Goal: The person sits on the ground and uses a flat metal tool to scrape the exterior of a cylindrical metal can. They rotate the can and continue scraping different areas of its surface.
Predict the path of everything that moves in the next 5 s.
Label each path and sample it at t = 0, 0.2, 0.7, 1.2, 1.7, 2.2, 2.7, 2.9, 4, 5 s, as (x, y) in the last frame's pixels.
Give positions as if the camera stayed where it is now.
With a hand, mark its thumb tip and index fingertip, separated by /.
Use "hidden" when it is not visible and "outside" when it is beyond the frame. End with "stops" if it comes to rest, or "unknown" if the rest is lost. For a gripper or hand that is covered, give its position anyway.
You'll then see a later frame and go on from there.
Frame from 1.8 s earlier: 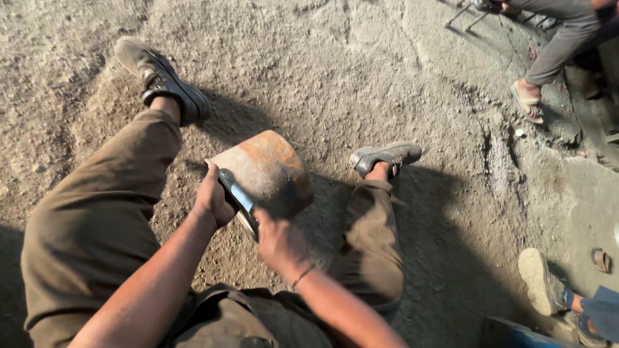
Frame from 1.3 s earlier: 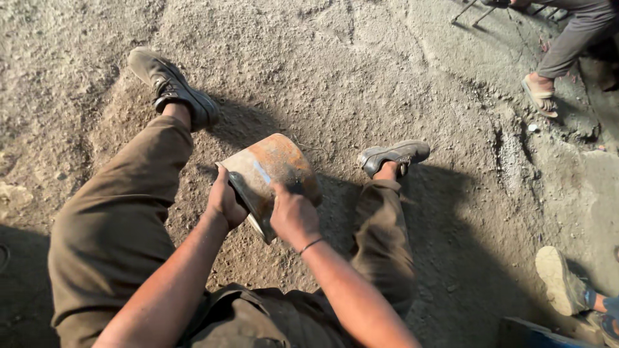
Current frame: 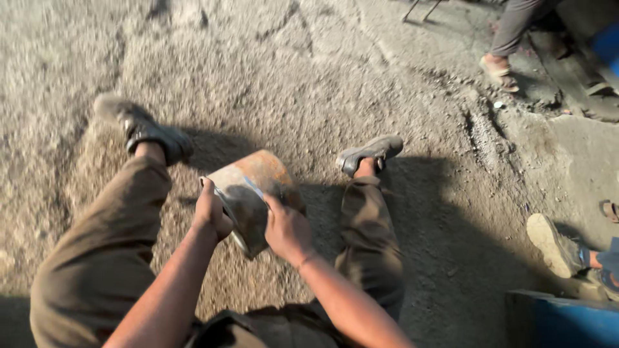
rusty metal can: (255, 199) (254, 201) (268, 222) (257, 245) (260, 234) (231, 203) (228, 188) (219, 189) (224, 164) (216, 172)
flat metal scraper blade: (254, 189) (260, 200) (276, 216) (270, 240) (268, 223) (242, 191) (252, 164) (232, 162) (269, 151) (266, 168)
left hand: (207, 177)/(236, 178) (212, 169)/(223, 188) outside/(7, 228) outside outside outside (84, 198)/(86, 206) (169, 182)/(166, 202) (192, 144)/(203, 150) (392, 176)/(438, 13)
right hand: (271, 214)/(265, 198) (279, 222)/(268, 201) (286, 242)/(280, 229) (282, 254)/(278, 247) (272, 238)/(270, 228) (261, 208)/(254, 196) (261, 180)/(256, 172) (251, 176)/(242, 158) (259, 159)/(266, 155) (259, 177)/(276, 167)

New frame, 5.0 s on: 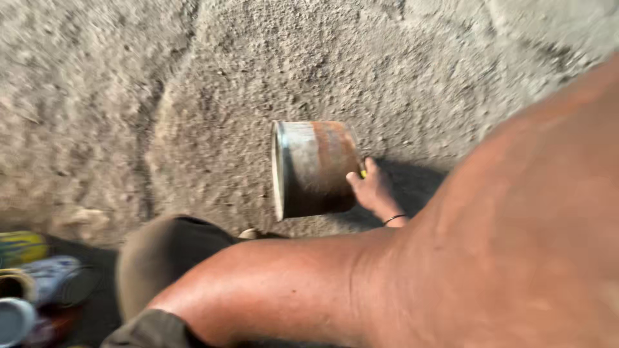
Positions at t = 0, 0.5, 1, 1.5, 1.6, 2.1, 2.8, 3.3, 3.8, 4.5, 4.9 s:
rusty metal can: (315, 169) (320, 167) (320, 167) (311, 154) stops
flat metal scraper blade: (362, 166) (366, 161) (364, 165) (320, 168) (309, 164) (301, 149) (304, 140) (288, 160) (311, 140) (304, 169) (298, 178)
left hand: (618, 231)/outside (590, 263)/outside (291, 132)/(282, 134) (274, 139)/(293, 144) (274, 140)/(293, 143) (275, 140)/(296, 141) (274, 144)/(293, 147) (271, 145)/(293, 142) stops
right hand: (356, 176)/(370, 164) (355, 177)/(369, 166) (357, 170)/(370, 159) (336, 185)/(334, 162) (331, 193)/(321, 162) (319, 197)/(311, 167) (315, 175)/(311, 157) (307, 183)/(297, 160) (322, 182)/(314, 156) (315, 184)/(304, 158) (308, 174)/(300, 167)

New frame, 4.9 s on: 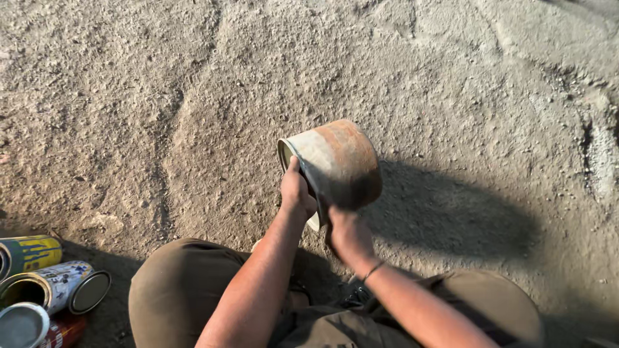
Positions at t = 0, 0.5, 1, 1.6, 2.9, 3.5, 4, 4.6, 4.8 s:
flat metal scraper blade: (322, 196) (346, 144) (333, 154) (349, 134) (333, 142) (310, 152) (309, 171) (313, 178) (324, 172)
left hand: (293, 155)/(313, 154) (295, 159)/(315, 157) (294, 157)/(316, 157) (291, 165)/(309, 165) (294, 168)/(310, 169) (295, 167)/(315, 163) (292, 162)/(312, 159) (296, 159)/(314, 161) (296, 161)/(318, 158)
right hand: (333, 193)/(324, 184) (356, 175)/(350, 156) (351, 173)/(345, 151) (353, 162)/(347, 145) (344, 164)/(342, 156) (318, 183)/(316, 159) (331, 198)/(324, 170) (342, 204)/(328, 171) (344, 200)/(331, 168)

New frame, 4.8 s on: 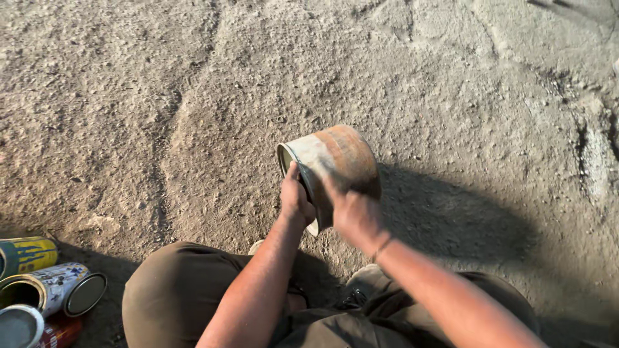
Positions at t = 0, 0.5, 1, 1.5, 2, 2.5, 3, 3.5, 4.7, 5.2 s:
rusty metal can: (331, 176) (326, 173) (325, 170) (321, 171) (314, 167) (316, 170) (319, 170) (317, 169) (315, 168) (318, 173)
flat metal scraper blade: (322, 172) (336, 162) (326, 173) (306, 186) (340, 148) (332, 158) (303, 180) (350, 156) (346, 150) (335, 160)
left hand: (293, 161)/(316, 158) (286, 158)/(312, 159) (290, 155)/(309, 166) (280, 153)/(298, 159) (275, 149)/(293, 154) (278, 152)/(295, 159) (278, 148)/(296, 150) (274, 144)/(295, 146) (272, 144)/(291, 146) (277, 148)/(293, 152)
right hand: (343, 200)/(329, 168) (346, 194)/(340, 168) (343, 209)/(335, 177) (341, 207)/(327, 188) (347, 183)/(340, 166) (352, 184)/(338, 165) (340, 193)/(328, 180) (352, 190)/(343, 169) (344, 190)/(341, 173) (346, 185)/(338, 167)

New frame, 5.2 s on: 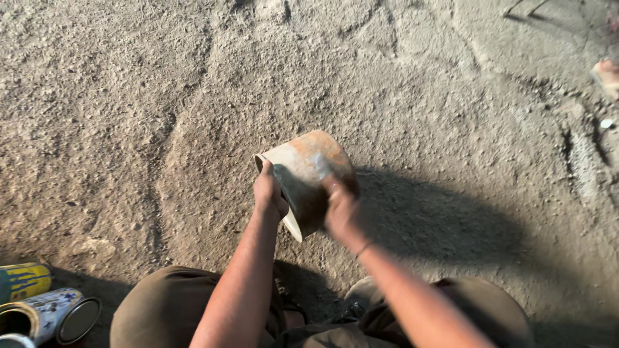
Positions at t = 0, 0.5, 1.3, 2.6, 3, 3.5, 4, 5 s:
rusty metal can: (309, 182) (309, 179) (311, 182) (312, 188) (310, 190) (312, 188) (313, 192) (320, 193)
flat metal scraper blade: (322, 168) (292, 188) (295, 182) (331, 156) (318, 166) (308, 168) (338, 152) (334, 151)
left hand: (266, 161)/(282, 163) (266, 166)/(285, 171) (268, 171)/(285, 178) (280, 182)/(301, 190) (279, 181)/(298, 189) (277, 184)/(299, 194) (278, 187)/(299, 195) (285, 192)/(307, 208)
right hand: (334, 192)/(326, 175) (327, 201)/(319, 189) (328, 198)/(314, 180) (342, 179)/(330, 161) (344, 188)/(330, 177) (332, 191)/(320, 179) (348, 181)/(342, 178) (327, 184)/(333, 180)

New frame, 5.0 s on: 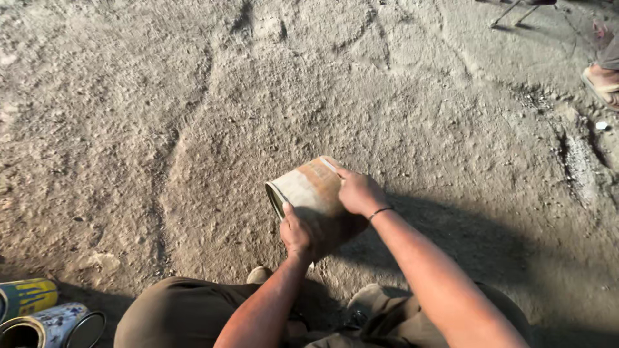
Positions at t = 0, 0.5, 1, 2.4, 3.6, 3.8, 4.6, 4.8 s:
rusty metal can: (317, 207) (316, 206) (315, 208) (309, 190) (300, 184) (301, 188) (299, 184) (299, 182)
flat metal scraper blade: (331, 166) (290, 203) (331, 166) (339, 188) (309, 187) (299, 202) (330, 173) (326, 177)
left hand: (283, 206)/(305, 222) (286, 206)/(310, 219) (280, 207)/(303, 217) (273, 178)/(289, 182) (256, 178)/(276, 176) (256, 177)/(276, 176) (258, 178)/(274, 181) (256, 174)/(271, 179)
right hand: (325, 198)/(330, 194) (326, 207)/(310, 193) (345, 196)/(336, 181) (343, 201)/(343, 220) (321, 201)/(330, 209) (317, 202)/(327, 211) (337, 184)/(333, 203) (336, 189)/(340, 202)

